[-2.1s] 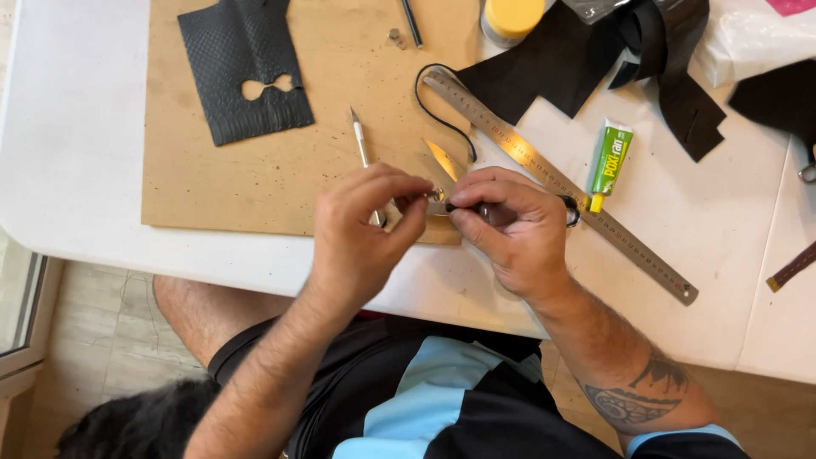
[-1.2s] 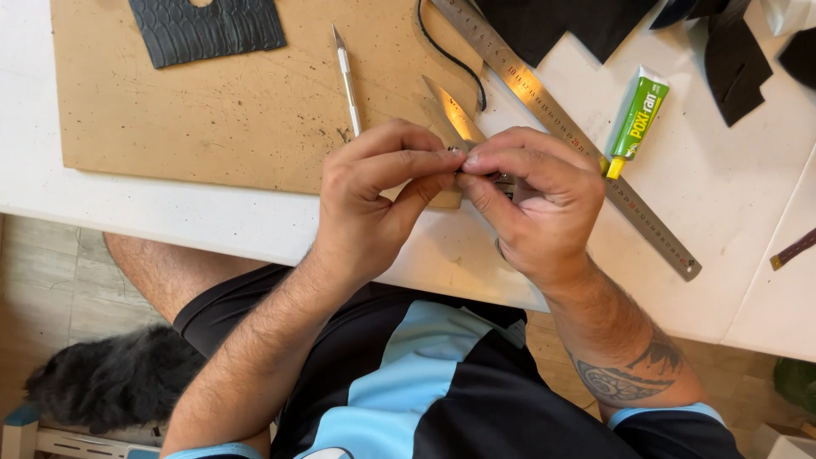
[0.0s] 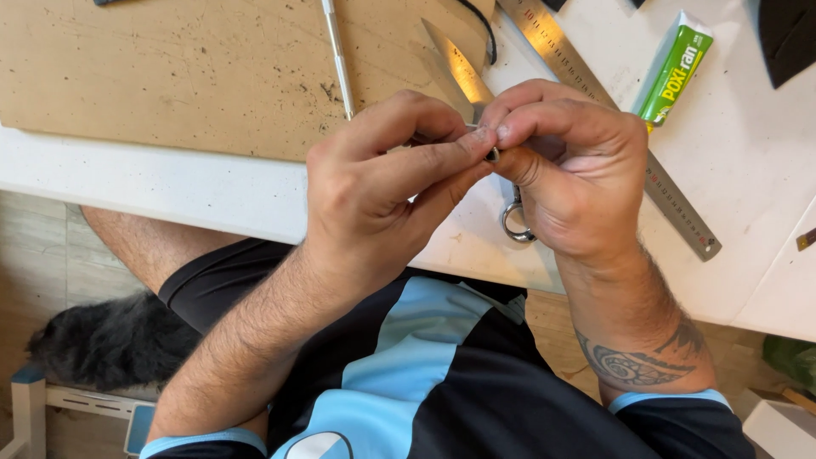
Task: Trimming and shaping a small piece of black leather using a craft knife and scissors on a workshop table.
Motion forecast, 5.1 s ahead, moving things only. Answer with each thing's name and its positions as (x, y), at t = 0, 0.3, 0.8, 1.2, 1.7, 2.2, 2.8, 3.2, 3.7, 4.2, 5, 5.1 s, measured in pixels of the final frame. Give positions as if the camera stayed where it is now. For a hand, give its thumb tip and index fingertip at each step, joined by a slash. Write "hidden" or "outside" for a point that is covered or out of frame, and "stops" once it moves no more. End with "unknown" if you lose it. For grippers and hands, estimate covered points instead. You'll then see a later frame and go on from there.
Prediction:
small black leather piece: (492, 156) (491, 159) (497, 142) (518, 150) (489, 150) (486, 146) (484, 158) (476, 175) (491, 169) (498, 166) (473, 162) (479, 162)
small metal clasp: (492, 153) (492, 159) (479, 142) (480, 150) (452, 154) (457, 148) (469, 162) (467, 177) (451, 183) (457, 177) (439, 170) (444, 174)
left hand: (495, 158)/(493, 138) (490, 154)/(484, 158) (480, 142)/(465, 145) (488, 158)/(467, 162) (457, 158)/(441, 158) (457, 157)/(453, 135) (468, 171)/(467, 146) (465, 170)/(464, 168) (435, 164)/(449, 187) (448, 165)/(461, 154) (432, 167)/(440, 159) (440, 166)/(440, 161)
right hand: (486, 155)/(501, 144) (498, 165)/(501, 147) (482, 151)/(490, 126) (491, 154)/(486, 136) (456, 167)/(471, 123) (468, 162)/(483, 124) (481, 159)/(477, 140) (475, 180)/(468, 168) (460, 193)/(454, 175) (476, 178)/(462, 161) (450, 181)/(446, 152) (455, 175)/(459, 142)

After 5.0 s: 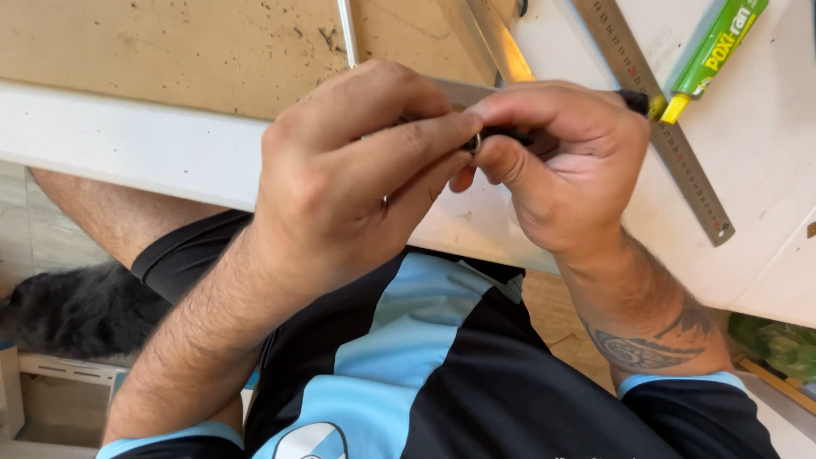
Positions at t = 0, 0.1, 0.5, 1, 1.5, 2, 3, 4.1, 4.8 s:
small black leather piece: (507, 135) (513, 136) (519, 143) (521, 150) (517, 162) (489, 192) (497, 165) (509, 150) (511, 146)
small metal clasp: (476, 143) (480, 148) (485, 137) (490, 170) (495, 186) (488, 189) (476, 167) (480, 153) (474, 159)
left hand: (467, 139)/(477, 130) (476, 137)/(475, 132) (489, 145)/(474, 136) (486, 161)/(479, 172) (492, 170)/(497, 172) (480, 162)/(475, 190) (485, 173)/(464, 168) (475, 159)/(475, 131) (484, 154)/(474, 152)
right hand: (482, 157)/(473, 122) (487, 150)/(488, 111) (494, 131)/(492, 118) (492, 168)/(478, 161) (501, 191)/(485, 174) (501, 186)/(485, 183) (473, 165)/(483, 152) (489, 165)/(496, 131) (479, 169)/(485, 153)

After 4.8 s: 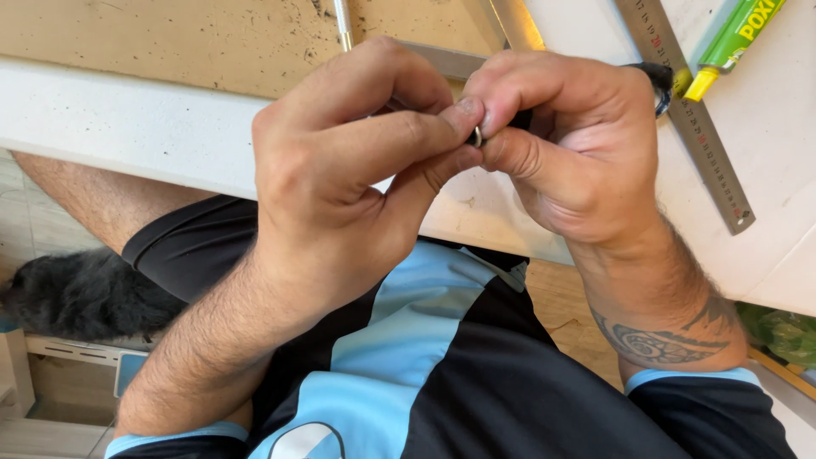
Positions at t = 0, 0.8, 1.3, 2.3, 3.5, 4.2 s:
small black leather piece: (519, 120) (536, 119) (515, 127) (527, 140) (482, 107) (448, 106)
small metal clasp: (477, 135) hidden hidden (476, 153) outside outside
left hand: (489, 129)/(477, 126) (469, 107)/(513, 103) (495, 132)/(494, 140) (476, 122)/(458, 151) (454, 111)/(439, 50) (393, 97)/(391, 74)
right hand: (482, 147)/(489, 128) (480, 142)/(536, 74) (476, 167)/(515, 77) (478, 158)/(559, 116) (459, 125)/(509, 66) (493, 89)/(515, 49)

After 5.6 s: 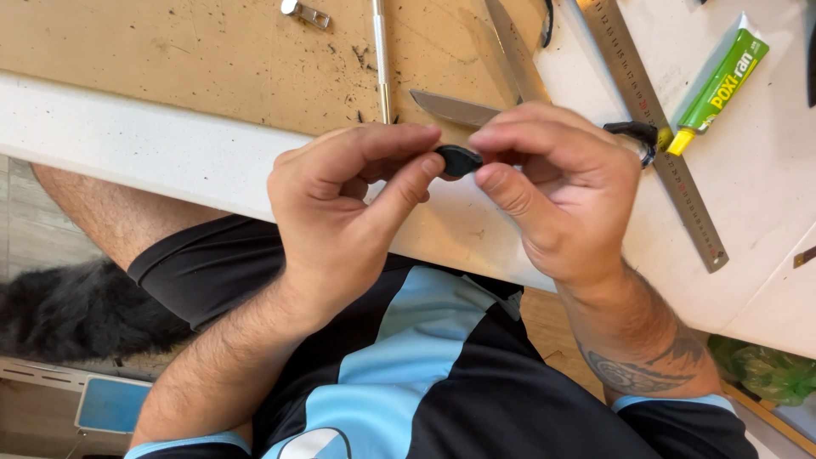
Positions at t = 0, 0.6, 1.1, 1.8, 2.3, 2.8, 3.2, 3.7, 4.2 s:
small black leather piece: (456, 161) (468, 161) (498, 137) (461, 131) (490, 140) (486, 146) (473, 152) (418, 158) (381, 235)
large metal scissors: (528, 99) (528, 99) (528, 99) (528, 99) (528, 99) (528, 99) (528, 99) (585, 135) (582, 173)
left hand: (439, 156)/(430, 136) (454, 160)/(445, 139) (457, 146)/(461, 112) (448, 129)/(446, 150) (468, 153)/(479, 128) (481, 154)/(485, 143) (472, 149)/(474, 138) (402, 150)/(414, 146) (384, 236)/(387, 227)
right hand: (475, 162)/(479, 143) (472, 166)/(488, 151) (511, 150)/(512, 140) (518, 136)/(505, 131) (490, 142)/(501, 130) (487, 152)/(500, 144) (497, 159)/(506, 150) (562, 202)/(628, 142) (597, 246)/(607, 180)

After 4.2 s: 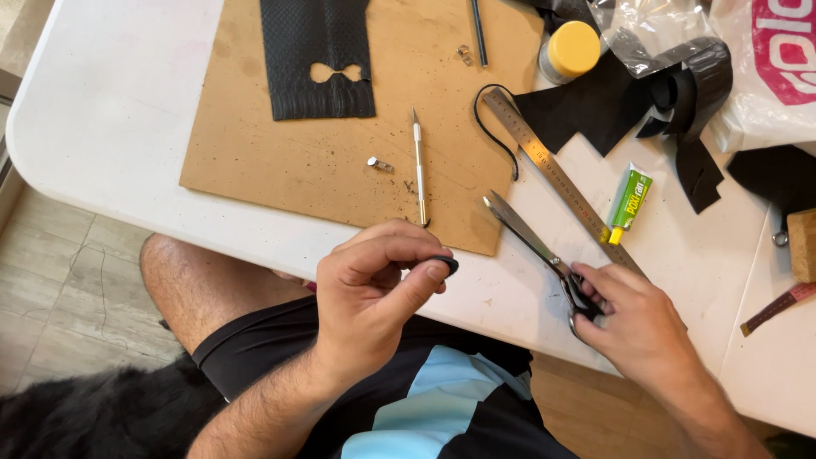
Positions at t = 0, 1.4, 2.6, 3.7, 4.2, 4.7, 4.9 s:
small black leather piece: (444, 264) (438, 245) (457, 265) (444, 261) stops
large metal scissors: (557, 264) (443, 291) (537, 216) (459, 302) stops
left hand: (446, 263)/(446, 261) (429, 252)/(428, 240) (455, 282)/(451, 256) (446, 267)/(430, 272) (452, 270)/(440, 269) stops
right hand: (578, 317)/(574, 267) (430, 341)/(423, 288) (467, 277)/(489, 223) (433, 338)/(440, 286) (429, 326)/(452, 298) (436, 333)/(445, 277) (436, 326)/(454, 319)

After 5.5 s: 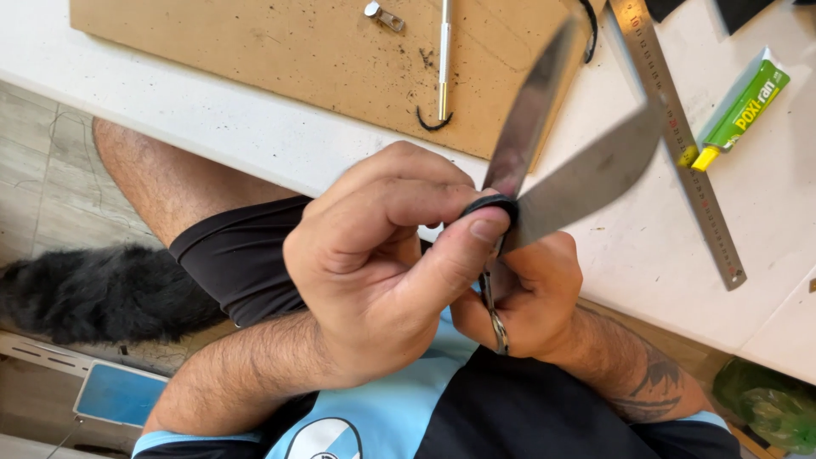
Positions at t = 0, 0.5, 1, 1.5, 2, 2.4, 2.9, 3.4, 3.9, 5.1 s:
small black leather piece: (493, 205) (486, 204) (487, 211) (491, 206) (507, 235) (508, 239) (533, 212) (479, 206) (474, 209) (465, 238)
large metal scissors: (504, 246) (495, 251) (499, 255) (501, 261) (632, 193) (665, 187) (724, 177) (489, 249) (490, 253) (508, 269)
left hand: (497, 211)/(477, 210) (493, 207)/(477, 200) (494, 218)/(474, 216) (495, 211)/(467, 216) (515, 233)/(491, 239) (515, 258)/(515, 215) (531, 223)/(531, 203) (485, 209)/(470, 214) (474, 208)/(453, 221) (458, 241)/(439, 256)
right hand: (459, 273)/(483, 272) (473, 272)/(489, 272) (468, 274)/(497, 285) (468, 274)/(480, 264) (528, 254)/(547, 184) (531, 239)/(562, 173) (553, 222)/(605, 162) (469, 288)/(482, 272) (480, 283)/(488, 280) (510, 285)/(511, 280)

